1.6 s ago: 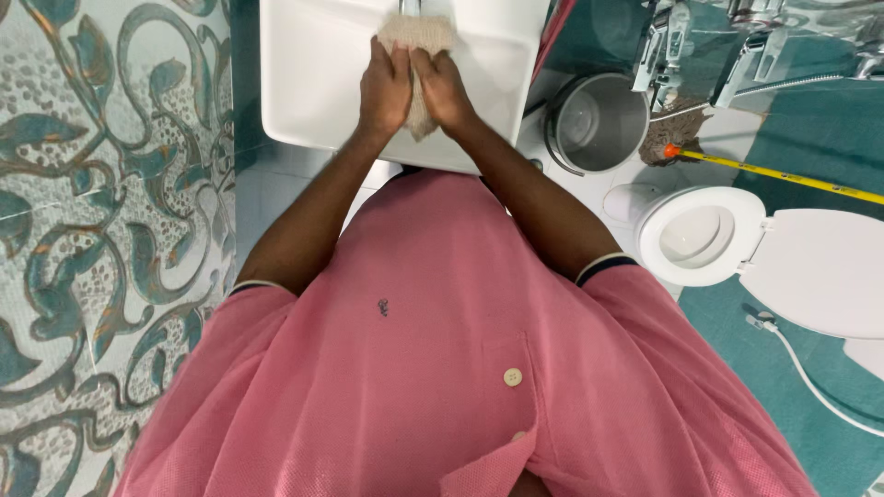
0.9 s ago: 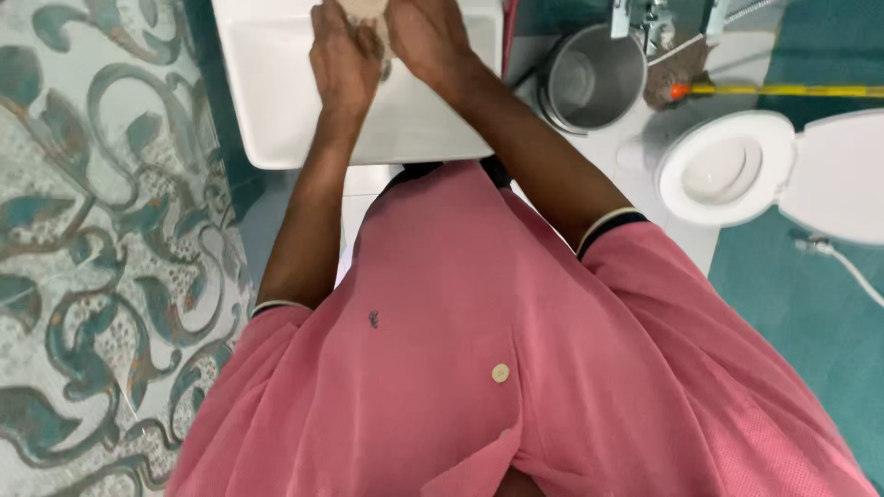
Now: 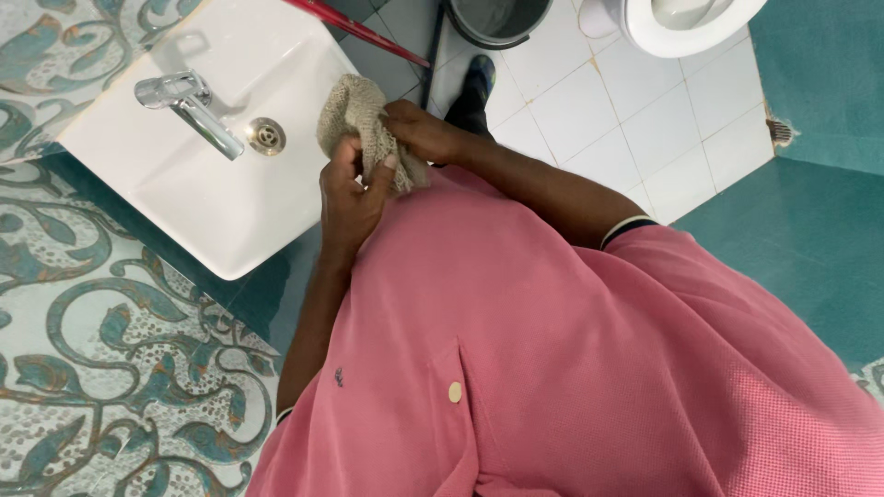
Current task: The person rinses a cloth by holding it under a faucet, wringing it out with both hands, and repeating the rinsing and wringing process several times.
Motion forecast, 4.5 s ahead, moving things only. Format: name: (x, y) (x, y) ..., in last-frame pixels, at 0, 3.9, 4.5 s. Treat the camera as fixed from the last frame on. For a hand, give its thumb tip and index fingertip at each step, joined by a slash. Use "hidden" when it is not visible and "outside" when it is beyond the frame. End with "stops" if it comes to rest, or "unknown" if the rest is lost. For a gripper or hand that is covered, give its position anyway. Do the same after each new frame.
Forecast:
beige woven cloth: (359, 121) outside outside
left hand: (390, 154)/(377, 149) outside outside

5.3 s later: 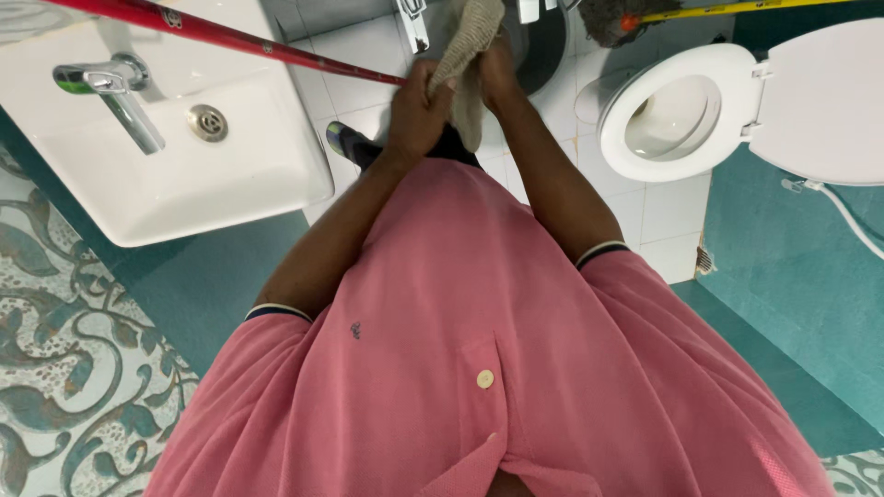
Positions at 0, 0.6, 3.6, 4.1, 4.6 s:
beige woven cloth: (471, 44) (432, 63) outside outside outside
left hand: (448, 80)/(442, 69) (435, 98)/(428, 83) outside outside outside
right hand: (473, 24)/(458, 20) (442, 37)/(421, 38) unknown

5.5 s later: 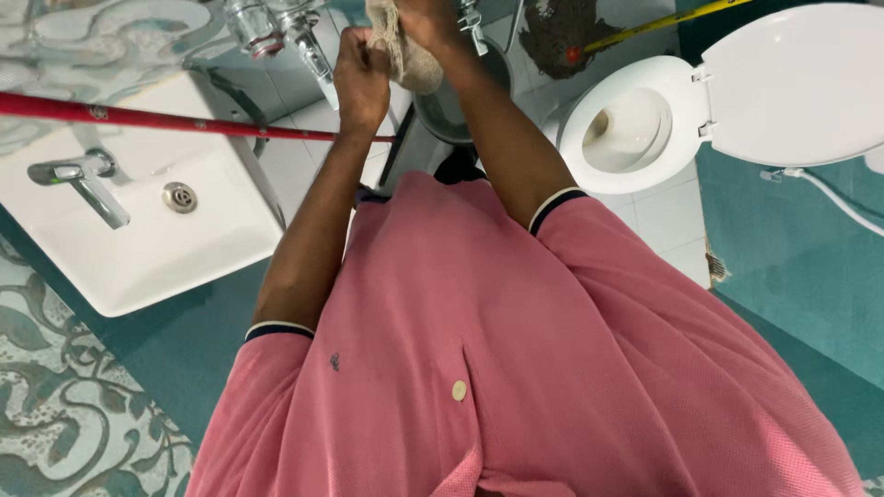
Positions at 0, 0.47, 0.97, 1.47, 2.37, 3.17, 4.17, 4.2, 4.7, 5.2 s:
beige woven cloth: (403, 51) (399, 40) (462, 39) (462, 11) hidden (483, 29) (504, 67) (505, 68) (463, 59) (447, 76)
left hand: (380, 39)/(378, 31) (379, 52)/(377, 48) (432, 33)/(432, 25) outside outside (448, 78)/(434, 50) (483, 117)/(470, 116) (484, 115)/(472, 115) (444, 50)/(438, 54) (426, 34)/(429, 49)
right hand: outside (397, 17)/(379, 20) unknown

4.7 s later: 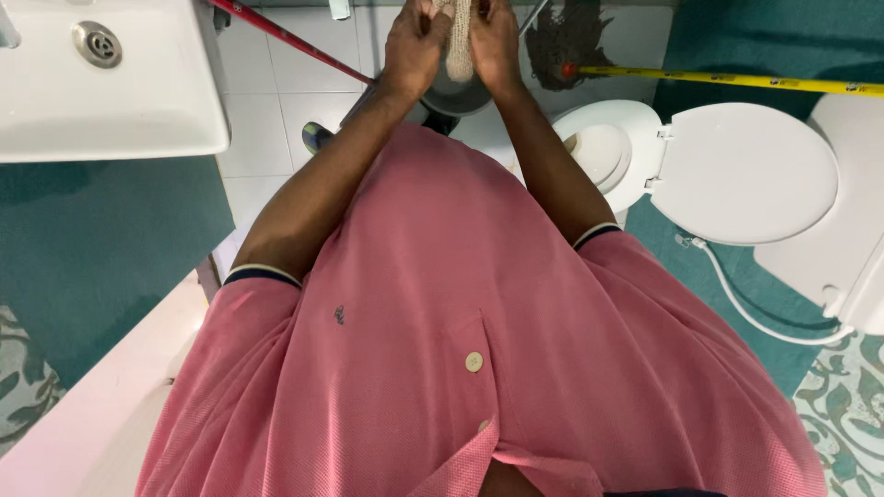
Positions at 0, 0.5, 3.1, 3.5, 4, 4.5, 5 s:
beige woven cloth: (457, 34) (433, 46) (412, 8) (418, 4) outside outside (282, 61)
left hand: (445, 15)/(436, 17) outside/(423, 10) (394, 27)/(388, 18) (402, 31)/(397, 27) outside outside (273, 109)/(250, 68)
right hand: (476, 5)/outside outside (417, 6)/outside (419, 13)/outside outside unknown

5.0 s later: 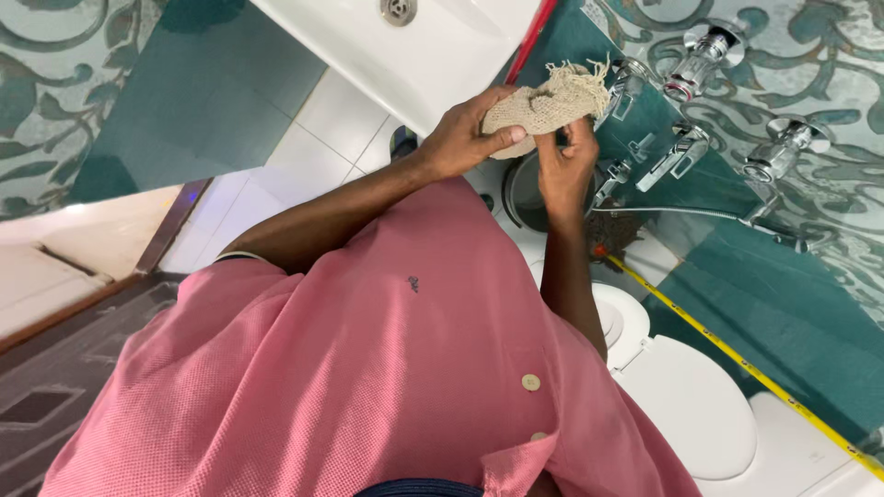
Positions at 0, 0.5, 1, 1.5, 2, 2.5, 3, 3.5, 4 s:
beige woven cloth: (546, 106) outside outside outside outside outside (436, 37) (493, 49) (526, 82)
left hand: (520, 127)/(518, 93) outside outside outside outside outside (430, 24)/(437, 29) (509, 12)/outside (539, 28)/outside
right hand: (540, 121)/(546, 108) outside unknown

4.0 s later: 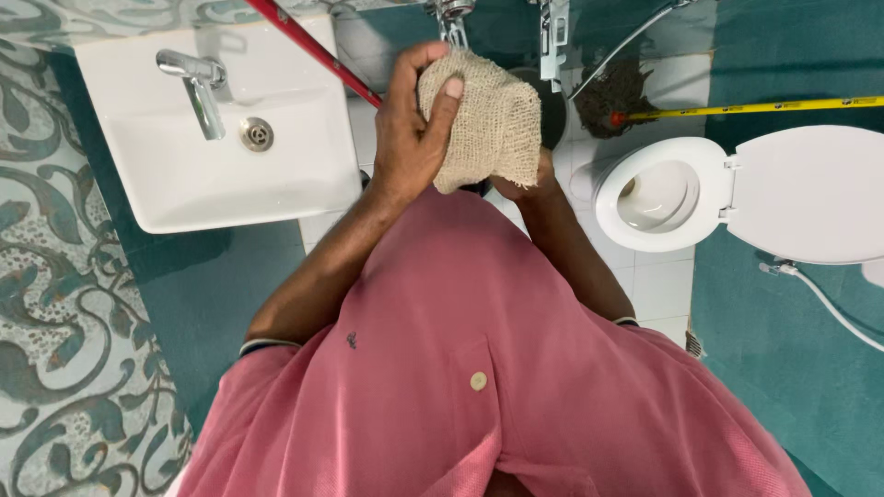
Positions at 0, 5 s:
beige woven cloth: (483, 121) (506, 83)
left hand: (454, 83)/(442, 48) (530, 88)/(502, 68)

